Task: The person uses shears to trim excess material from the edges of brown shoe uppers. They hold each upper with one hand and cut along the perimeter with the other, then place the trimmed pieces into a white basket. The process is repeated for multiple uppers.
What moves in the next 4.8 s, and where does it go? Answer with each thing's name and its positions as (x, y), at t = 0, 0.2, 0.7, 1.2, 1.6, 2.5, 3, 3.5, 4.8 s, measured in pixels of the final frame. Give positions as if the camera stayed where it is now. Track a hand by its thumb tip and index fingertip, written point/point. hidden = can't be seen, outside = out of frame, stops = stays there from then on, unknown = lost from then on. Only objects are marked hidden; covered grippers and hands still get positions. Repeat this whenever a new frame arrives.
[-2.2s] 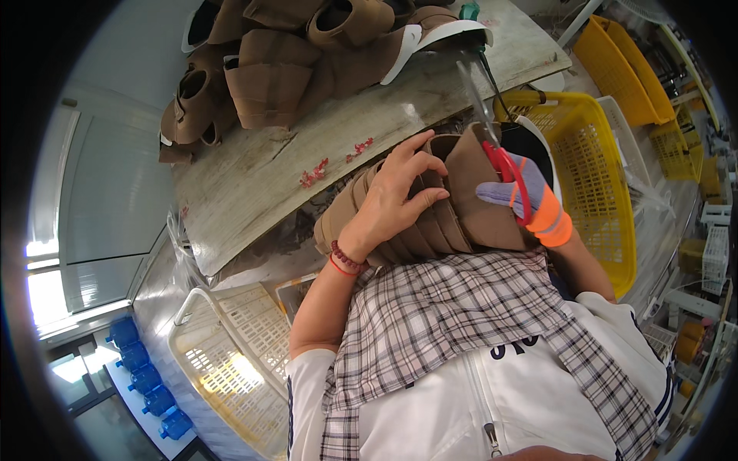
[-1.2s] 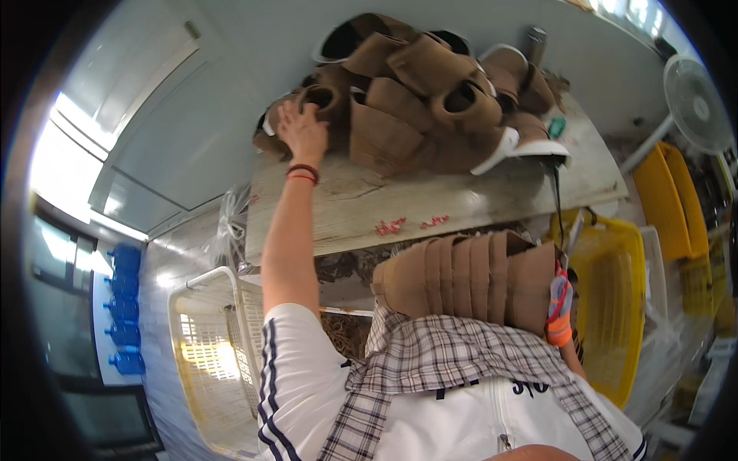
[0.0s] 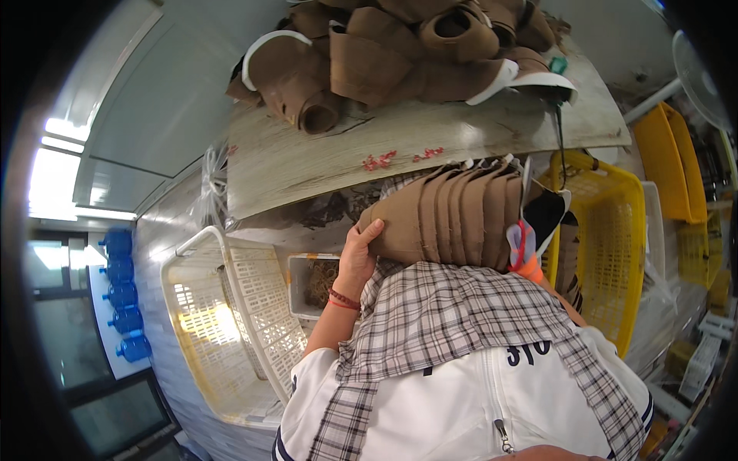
red-handled shears: (522, 217) (542, 217) (558, 206) (561, 154) (515, 140) (571, 206) (524, 202) (587, 190) (338, 140)
brown shoe upper: (293, 81) (293, 81) (285, 78) (290, 139) (285, 162) (304, 155) (313, 146) (284, 159) (345, 185)
left hand: (372, 217)/(379, 210) (333, 196)/(333, 200) (330, 122)/(321, 124) (318, 201)/(317, 193) (317, 228)/(316, 219) (296, 211)/(312, 200) (290, 209)/(301, 197) (263, 234)/(279, 219) (334, 168)/(340, 186)
right hand: (499, 229)/(500, 213) (540, 224)/(521, 214) (552, 220)/(545, 205) (535, 172)/(534, 161) (515, 156)/(519, 145) (545, 223)/(545, 204) (506, 233)/(501, 211) (564, 200)/(563, 185) (355, 158)/(339, 135)

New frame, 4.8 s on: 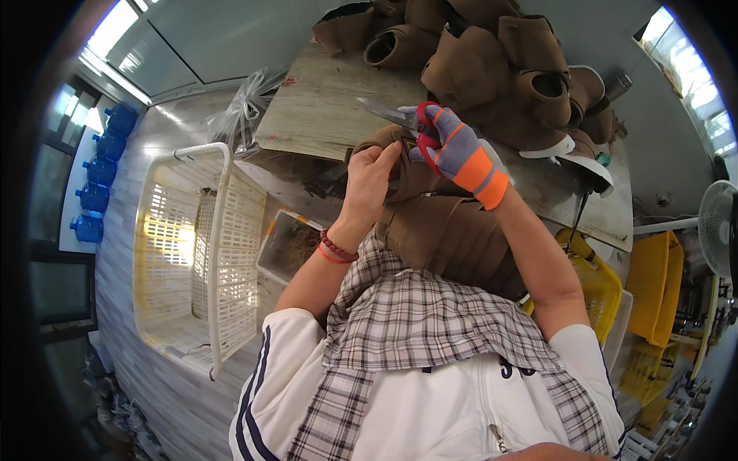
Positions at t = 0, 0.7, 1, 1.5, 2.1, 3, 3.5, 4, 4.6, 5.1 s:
red-handled shears: (413, 122) (402, 134) (409, 138) (417, 191) (418, 116) (528, 62) (552, 96) (569, 97) (509, 156) (441, 163)
brown shoe upper: (417, 164) (421, 173) (431, 172) (420, 153) (433, 167) (418, 114) (463, 99) (483, 129) (394, 177) (403, 199)
left hand: (395, 144)/(393, 163) (398, 147)/(404, 156) (390, 138)/(409, 138) (380, 130)/(387, 133) (387, 129)/(399, 134) (336, 121)/(344, 118) (370, 129)/(386, 122) (418, 170)/(430, 136) (330, 155)/(344, 143) (336, 163)/(350, 153)
right hand: (418, 146)/(417, 119) (417, 144)/(413, 124) (428, 143)/(418, 129) (432, 182)/(425, 172) (429, 127)/(426, 113) (506, 79)/(511, 68) (516, 116)/(511, 102) (535, 120)/(525, 102) (518, 172)/(529, 145) (477, 172)/(474, 138)

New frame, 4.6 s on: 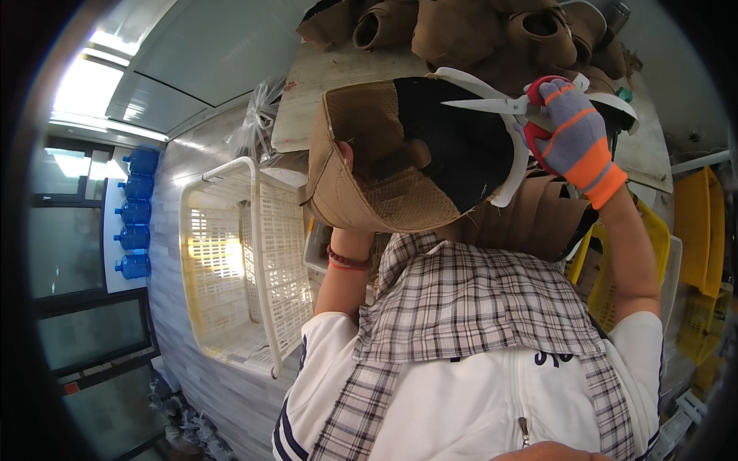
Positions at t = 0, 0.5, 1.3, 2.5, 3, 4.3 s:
red-handled shears: (519, 106) (450, 128) (443, 109) (438, 119) (440, 179) (414, 192)
brown shoe upper: (409, 152) (425, 171) (423, 177) (418, 172) (403, 178) (388, 191)
left hand: (339, 145)/(352, 130) (348, 151)/(362, 138) (348, 152)/(362, 140) (348, 145)/(372, 131) (366, 208)/(375, 198) (370, 236)/(365, 202)
right hand: (533, 121)/(536, 90) (491, 130)/(477, 95) (465, 115)/(477, 99) (464, 122)/(472, 102) (471, 190)/(469, 157) (461, 191)/(446, 157)

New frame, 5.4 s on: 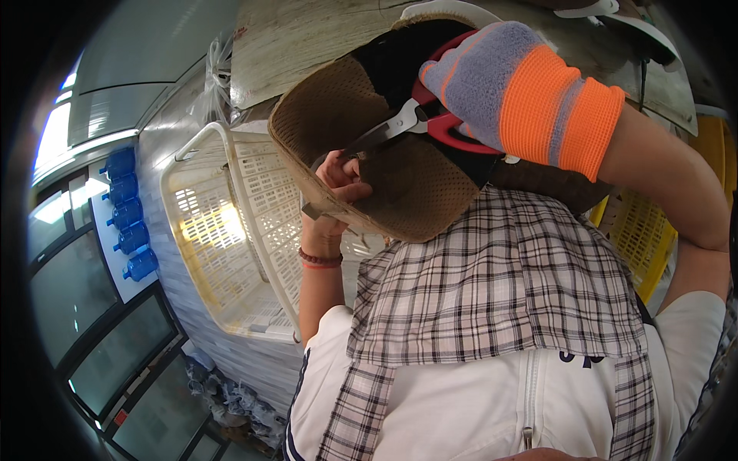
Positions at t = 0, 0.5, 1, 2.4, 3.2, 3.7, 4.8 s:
red-handled shears: (408, 118) (456, 134) (459, 139) (430, 128) (420, 130) (448, 103) (402, 99)
brown shoe upper: (381, 133) (387, 124) (392, 122) (389, 123) (386, 121) (393, 116) (393, 129)
left hand: (369, 191)/(358, 148) (369, 186)/(356, 141) (365, 182)/(353, 146) (357, 179)/(358, 157) (355, 180)/(353, 157) (305, 139)/(314, 120) (295, 135)/(309, 121)
right hand: (473, 121)/(452, 84) (511, 140)/(484, 83) (509, 141)/(487, 94) (462, 168)/(467, 101) (459, 161)/(471, 109) (466, 126)/(503, 114) (403, 104)/(447, 99)

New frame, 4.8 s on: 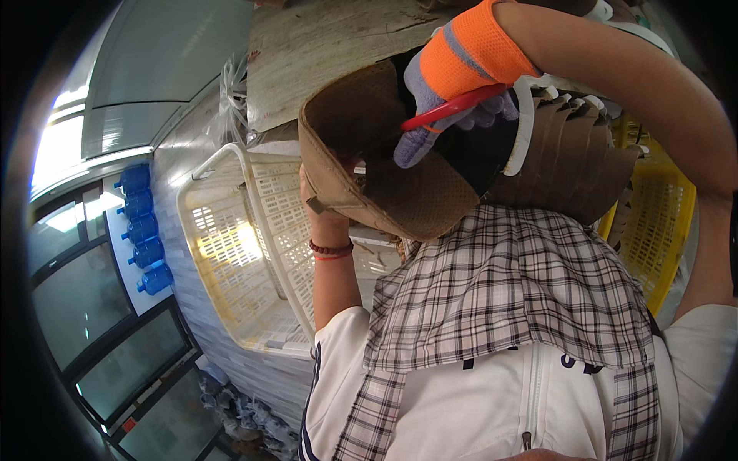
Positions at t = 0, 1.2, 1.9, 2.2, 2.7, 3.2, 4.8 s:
red-handled shears: (411, 124) (677, 203) (614, 182) (639, 185) (673, 169) (595, 80) (546, 63)
brown shoe upper: (404, 150) (661, 228) (614, 179) (608, 172) (628, 177) hidden hidden
brown shoe upper: hidden outside outside outside outside (453, 66) (513, 116)
stack of nested brown shoe uppers: (553, 161) (570, 169) (530, 146) (540, 146) (584, 171) stops
left hand: (311, 158)/(325, 145) (603, 174)/(622, 147) outside outside (208, 70)/(205, 50) (314, 134)/(334, 98) (379, 105)/(402, 109)
right hand: (412, 129)/(453, 123) (649, 211)/(659, 192) (604, 181)/(598, 167) (625, 182)/(622, 165) (659, 172)/(656, 148) (612, 98)/(619, 78) (586, 79)/(580, 49)

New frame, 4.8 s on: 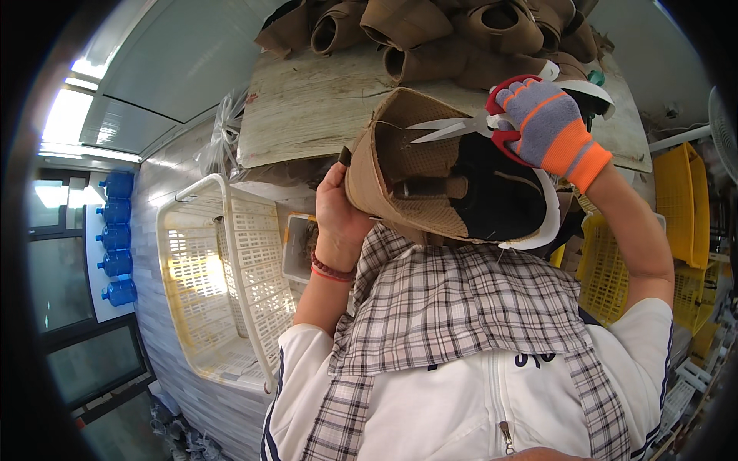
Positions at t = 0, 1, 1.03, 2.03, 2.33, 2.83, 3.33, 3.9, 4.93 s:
red-handled shears: (480, 124) (475, 133) (477, 128) (480, 127) (504, 99) (473, 193) (448, 206) (446, 206) (456, 200)
brown shoe upper: (447, 171) (443, 172) (443, 171) (445, 174) (440, 178) (426, 204) (423, 206) stops
left hand: (341, 159)/(358, 163) (332, 165)/(356, 160) (332, 165)/(356, 160) (335, 164)/(357, 162) (330, 174)/(342, 181) (334, 209)/(350, 213) (328, 208)/(360, 199) (333, 214)/(357, 214) (332, 213)/(361, 210)
right hand: (515, 135)/(509, 109) (507, 152)/(508, 123) (507, 151)/(509, 122) (500, 148)/(501, 122) (514, 122)/(517, 97) (505, 202)/(505, 173) (479, 216)/(475, 189) (484, 211)/(481, 187) (484, 218)/(487, 188)

